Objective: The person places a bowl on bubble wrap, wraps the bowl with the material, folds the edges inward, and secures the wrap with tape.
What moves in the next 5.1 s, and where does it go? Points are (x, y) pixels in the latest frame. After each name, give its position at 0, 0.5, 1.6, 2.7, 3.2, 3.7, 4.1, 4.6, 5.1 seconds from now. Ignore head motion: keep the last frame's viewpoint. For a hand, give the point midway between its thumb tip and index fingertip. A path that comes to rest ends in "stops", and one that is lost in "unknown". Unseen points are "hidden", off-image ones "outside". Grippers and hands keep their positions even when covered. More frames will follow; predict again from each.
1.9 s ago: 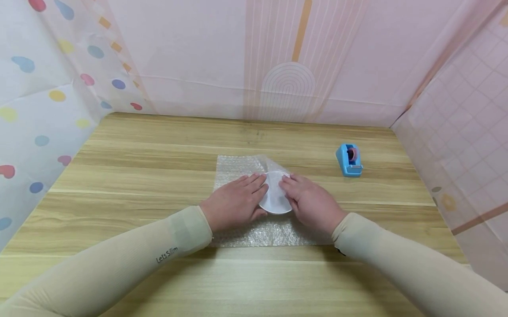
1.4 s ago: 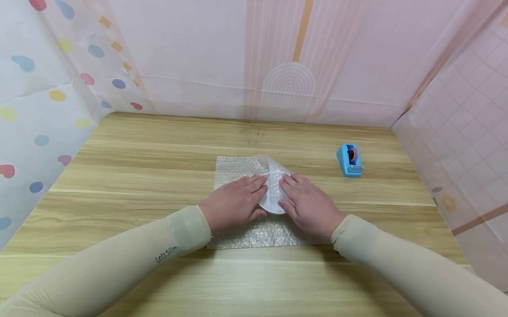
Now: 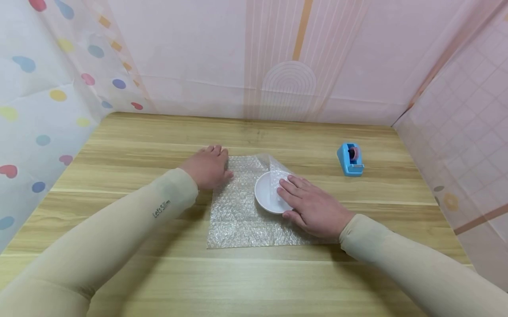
left hand: (219, 162) (214, 168) (222, 159) (228, 164) (238, 157) (251, 166) (257, 172) (263, 180) (264, 186)

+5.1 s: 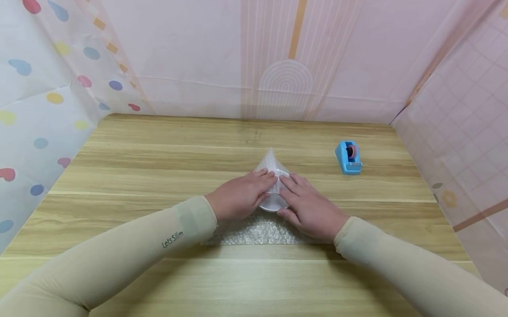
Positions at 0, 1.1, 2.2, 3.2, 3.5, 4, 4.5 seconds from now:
left hand: (262, 186) (265, 196) (267, 192) unknown
right hand: (266, 200) (273, 198) (273, 199) (303, 196) (307, 203) (309, 202) (307, 193)

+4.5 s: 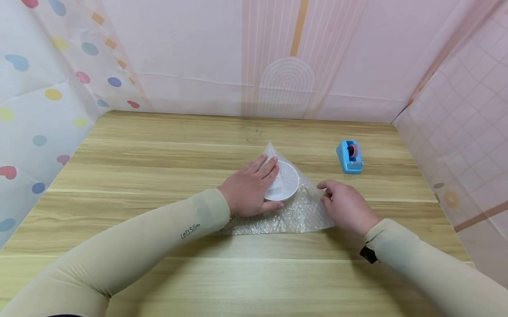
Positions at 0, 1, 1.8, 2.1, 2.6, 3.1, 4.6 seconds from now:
right hand: (307, 192) (294, 177) (287, 190) (286, 198) (282, 196) (280, 196) (281, 187)

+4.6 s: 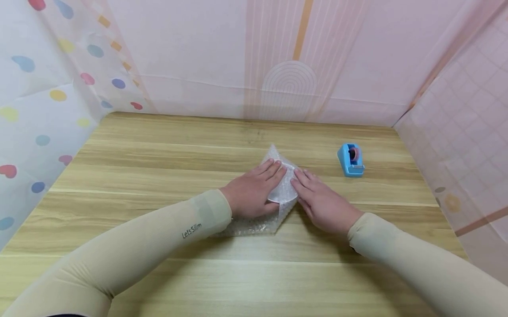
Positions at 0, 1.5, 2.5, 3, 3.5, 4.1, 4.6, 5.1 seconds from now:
clear bubble wrap sheet: (275, 192) (273, 193) (267, 193) (264, 189) stops
left hand: (271, 186) (265, 177) (245, 175) (224, 187) (215, 186) (224, 179) (241, 172) (243, 177)
right hand: (283, 189) (276, 190) (276, 189) (272, 187) (271, 185) stops

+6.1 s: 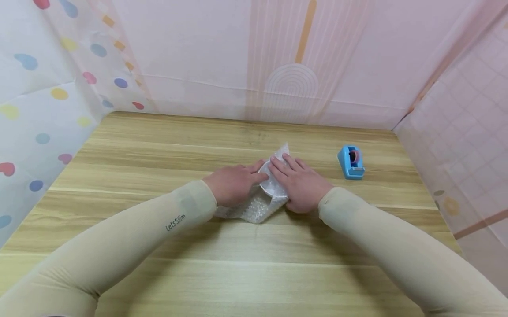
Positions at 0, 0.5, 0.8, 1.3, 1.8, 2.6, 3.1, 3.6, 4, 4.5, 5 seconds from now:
clear bubble wrap sheet: (268, 188) (266, 189) (265, 189) (262, 188) (261, 188) (266, 184) (271, 183) (273, 183) (274, 183) stops
left hand: (251, 179) (249, 181) (244, 180) (212, 194) (212, 192) (241, 176) (250, 177) (252, 190) (256, 194) (259, 192) (264, 191)

